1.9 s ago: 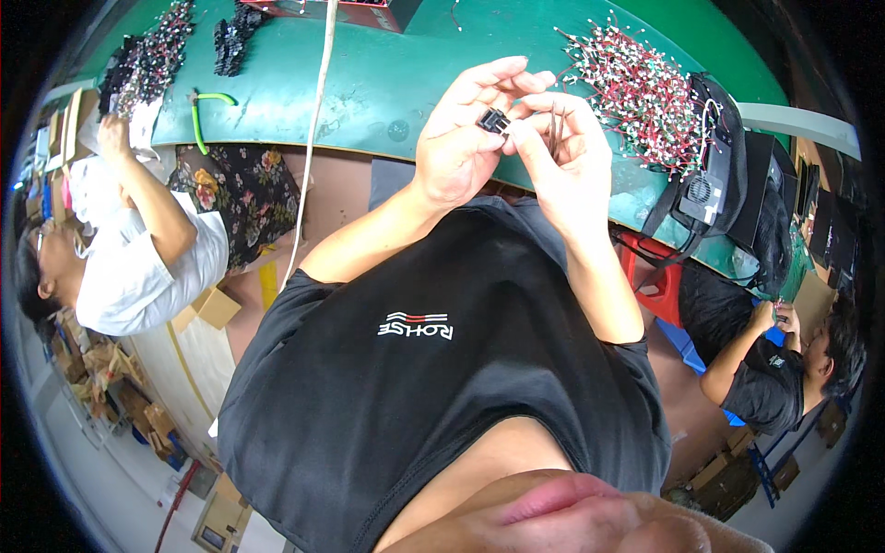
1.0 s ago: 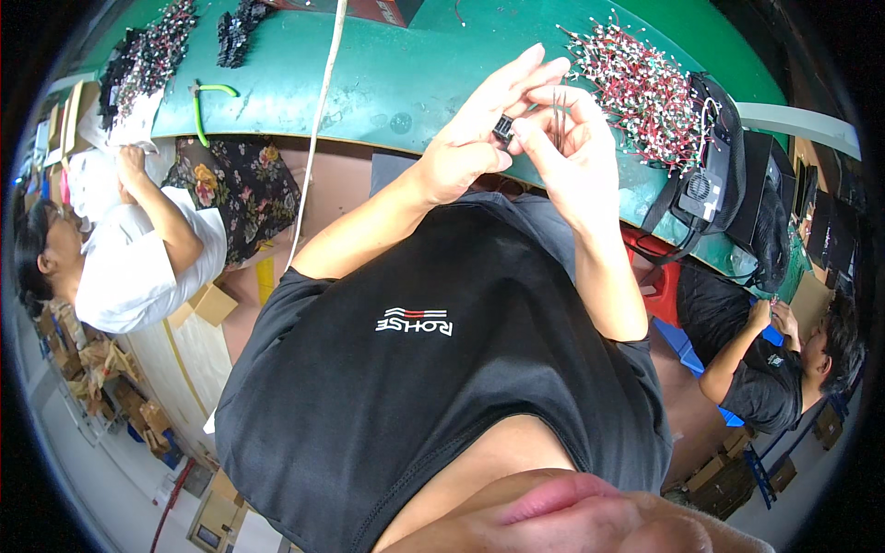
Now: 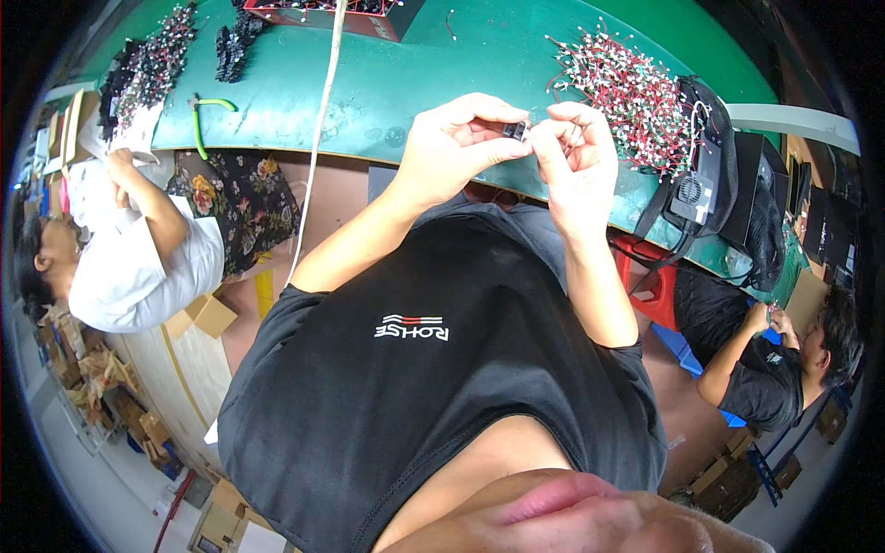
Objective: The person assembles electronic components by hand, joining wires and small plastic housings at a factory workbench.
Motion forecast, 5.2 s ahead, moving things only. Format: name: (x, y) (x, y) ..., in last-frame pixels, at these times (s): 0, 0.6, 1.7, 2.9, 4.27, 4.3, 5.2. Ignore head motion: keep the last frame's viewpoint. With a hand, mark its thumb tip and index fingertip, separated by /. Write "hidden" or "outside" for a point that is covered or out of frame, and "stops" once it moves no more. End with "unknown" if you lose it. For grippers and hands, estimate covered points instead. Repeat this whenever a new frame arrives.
metal tweezers: (568, 140) (565, 171) (523, 144) (532, 136) (533, 145) (532, 144) (564, 88)
small black plastic housing: (514, 131) (506, 125) (507, 132) (519, 111) (514, 114) (514, 113) hidden
left hand: (515, 149)/(518, 117) (497, 123)/(514, 109) (496, 124)/(513, 123) (506, 118)/(515, 106) (500, 123)/(513, 106) (500, 124)/(514, 107) outside
right hand: (536, 135)/(551, 109) (539, 143)/(543, 118) (525, 146)/(512, 109) (538, 163)/(517, 157) (536, 165)/(519, 147) (535, 166)/(520, 148) (569, 96)/(572, 83)

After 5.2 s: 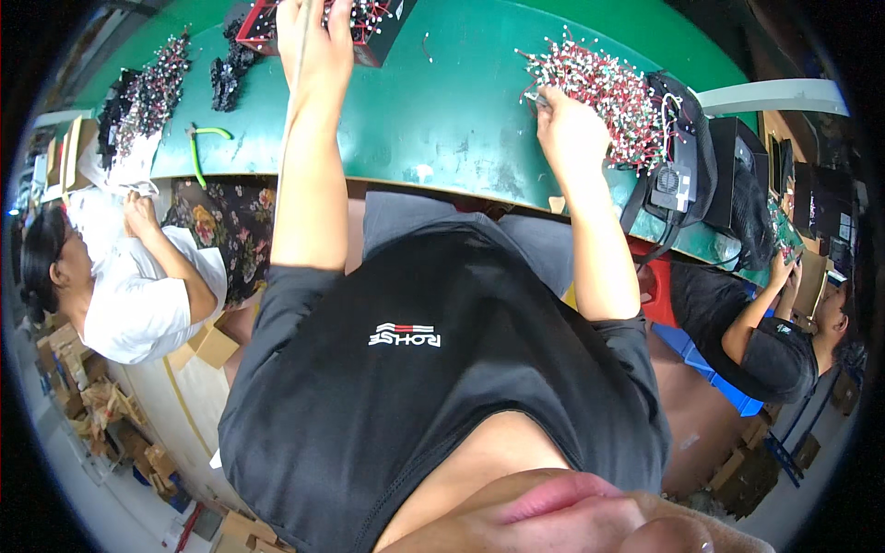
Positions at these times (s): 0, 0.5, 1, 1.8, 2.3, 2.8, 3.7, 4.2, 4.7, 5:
metal tweezers: (538, 98) (556, 99) (544, 123) (515, 123) (516, 126) (514, 122) (514, 115) (536, 105) (528, 118) (524, 119)
small black plastic housing: hidden (444, 140) (460, 119) (453, 126) (456, 113) (475, 126) (480, 129) (498, 113) (488, 100) (486, 105)
short red wire with LED: hidden (521, 91) (507, 122) (491, 135) (485, 132) (492, 127) (495, 129) (508, 115) (483, 127) (472, 135)
left hand: outside (440, 107)/(463, 97) (444, 83)/(482, 79) (443, 101)/(451, 79) (416, 88)/(456, 82) (425, 93)/(481, 88) (463, 115)/(487, 93) (488, 129)/(485, 82) (482, 112)/(489, 91) (475, 109)/(487, 93)
right hand: (543, 105)/(545, 93) (527, 94)/(535, 86) (512, 128)/(516, 120) (498, 135)/(494, 146) (493, 134)/(489, 142) (494, 133)/(496, 139) (494, 132)/(495, 140) (508, 118)/(506, 126) (518, 135)/(500, 128) (521, 142)/(496, 136)

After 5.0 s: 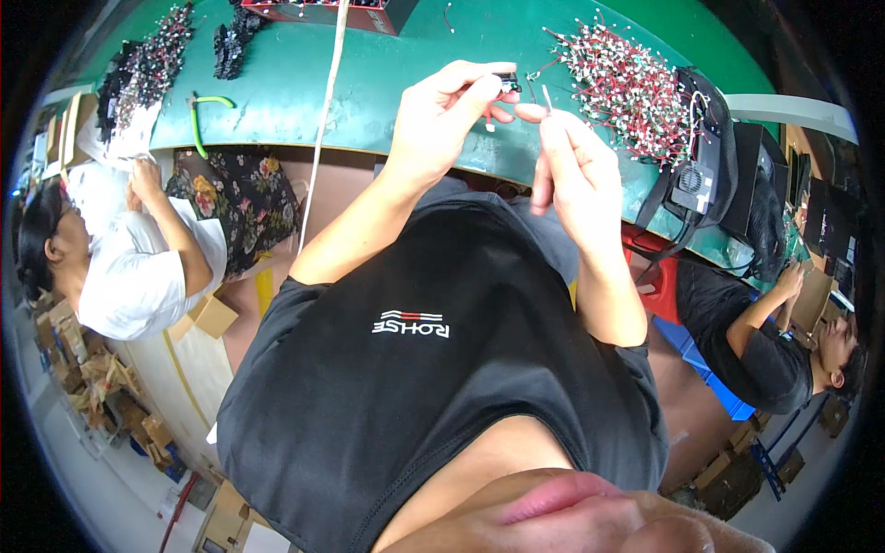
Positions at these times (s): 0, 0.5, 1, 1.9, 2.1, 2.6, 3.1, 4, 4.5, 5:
metal tweezers: (548, 101) (525, 111) (521, 112) (568, 115) (576, 152) (586, 165) (588, 187) hidden hidden hidden
small black plastic housing: (506, 83) (504, 89) (503, 91) (484, 76) (495, 83) (516, 110) (515, 116) hidden hidden hidden
short red wire with LED: (489, 113) (490, 116) (516, 125) (478, 97) (492, 121) (529, 153) (528, 157) hidden hidden hidden
left hand: (494, 86)/(508, 70) (494, 96)/(508, 80) (495, 102)/(503, 85) (472, 77)/(487, 63) (481, 86)/(498, 68) (496, 114)/(510, 95) (503, 133)/(508, 116) outside (237, 22)/(220, 35) (210, 16)/(206, 14)
right hand: (543, 126)/(516, 117) (539, 128)/(507, 128) (536, 130)/(505, 129) (563, 136)/(551, 153) (590, 129)/(583, 131) (540, 152)/(577, 141) (534, 154)/(564, 148) (584, 142)/(570, 151) (575, 139)/(566, 149) (584, 141)/(575, 150)

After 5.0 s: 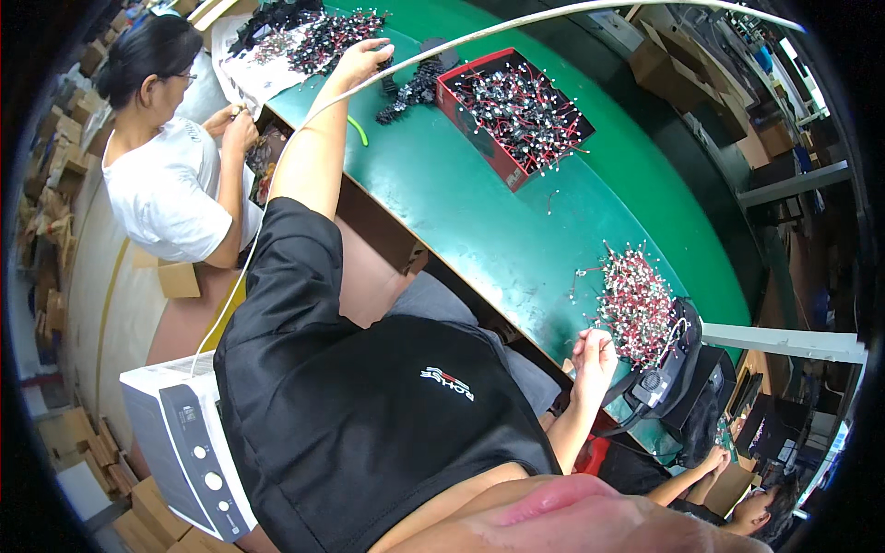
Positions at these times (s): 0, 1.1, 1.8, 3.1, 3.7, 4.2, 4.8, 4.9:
metal tweezers: hidden hidden (559, 354) (577, 338) hidden hidden (604, 287) (600, 288)
stack of black plastic housings: (384, 61) (536, 313) (543, 331) (557, 318) (566, 317) (512, 293) (515, 286) (528, 283)
left hand: (394, 51)/(389, 44) (537, 324)/(563, 294) (527, 327)/(546, 308) (535, 314)/(540, 311) (552, 281)/(571, 302) (513, 252)/(538, 294) (517, 254)/(535, 282) (526, 259)/(542, 278)
right hand: (593, 331)/(583, 334) (529, 355)/(569, 324) (529, 338)/(552, 320) (546, 322)/(563, 299) (553, 325)/(569, 299) (579, 296)/(590, 283) (589, 279)/(587, 276) (589, 280)/(585, 279)

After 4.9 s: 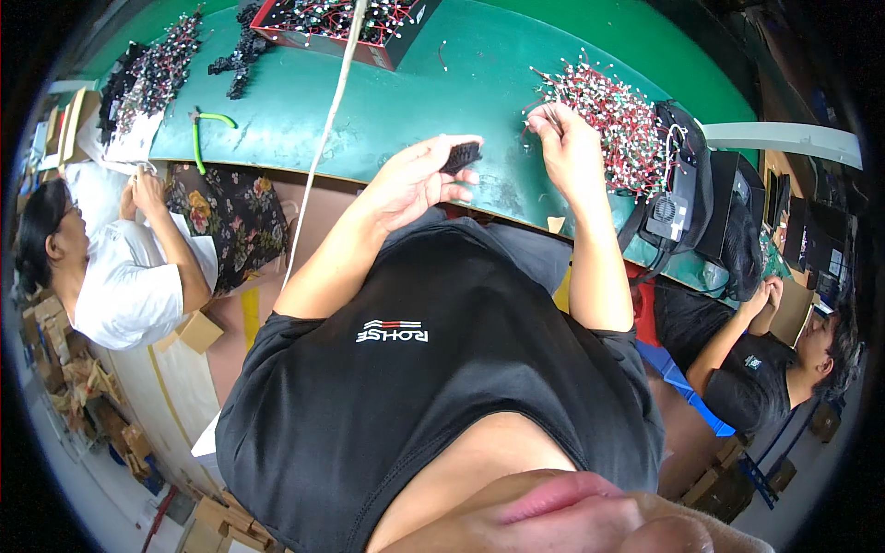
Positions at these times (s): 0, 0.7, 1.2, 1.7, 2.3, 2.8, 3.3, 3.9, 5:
metal tweezers: (556, 124) (537, 154) (540, 160) (561, 178) (558, 178) (553, 176) (530, 216) (540, 186) (514, 161)
stack of black plastic housings: (460, 156) (469, 146) (472, 155) (483, 154) (480, 159) (475, 155) (471, 149) (464, 146) (448, 146)
small black plastic housing: hidden hidden hidden hidden hidden hidden (509, 150) (507, 139) (493, 136)
short red wire with LED: (531, 122) hidden hidden (515, 150) (522, 164) (519, 162) (544, 153) (526, 151) (504, 164)
left hand: (442, 133)/(477, 143) (484, 149)/(494, 129) (488, 155)/(507, 144) (477, 142)/(504, 135) (488, 156)/(505, 147) (487, 155)/(502, 144) (491, 154)/(502, 133) (498, 145)/(504, 137) (482, 141)/(490, 132)
right hand: (537, 120)/(534, 121) (495, 160)/(501, 144) (507, 159)/(508, 140) (527, 161)/(519, 145) (524, 167)/(518, 149) (513, 163)/(510, 145) (531, 172)/(521, 165) (528, 155)/(536, 140) (525, 175)/(503, 168)

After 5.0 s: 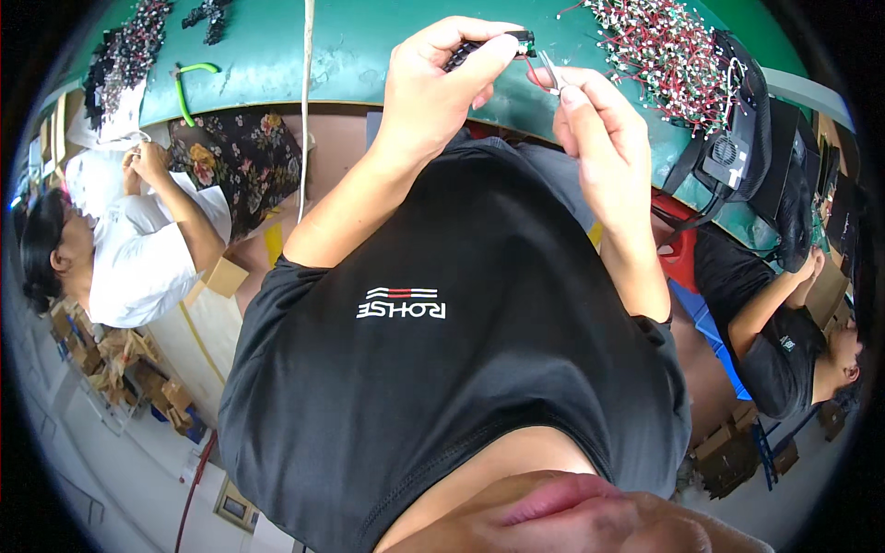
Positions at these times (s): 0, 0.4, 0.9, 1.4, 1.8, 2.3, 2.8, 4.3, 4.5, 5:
metal tweezers: (550, 73) (553, 71) (546, 73) (541, 77) (540, 77) (531, 84) (565, 66) (608, 74) (610, 60) outside
stack of black plastic housings: (463, 55) (461, 58) (460, 61) (460, 66) (465, 72) (468, 76) (439, 53) hidden hidden (436, 43)
small black plastic housing: (521, 43) (519, 42) (519, 45) (514, 49) (517, 49) (512, 56) (487, 30) outside hidden hidden
short red wire with LED: (536, 76) (541, 79) (539, 80) (539, 84) (540, 85) (531, 92) (497, 62) outside hidden hidden
left hand: (508, 49)/(517, 38) (503, 51)/(509, 34) (505, 55)/(510, 40) (503, 58)/(510, 43) (508, 64)/(516, 43) (504, 67)/(515, 49) (482, 41)/(493, 24) outside unknown
right hand: (564, 91)/(536, 81) (571, 92)/(540, 79) (566, 94)/(535, 77) (562, 96)/(535, 82) (559, 98)/(536, 84) (542, 111)/(538, 77) (572, 95)/(559, 90) (605, 98)/(588, 88) (613, 80)/(601, 74) (591, 7)/outside

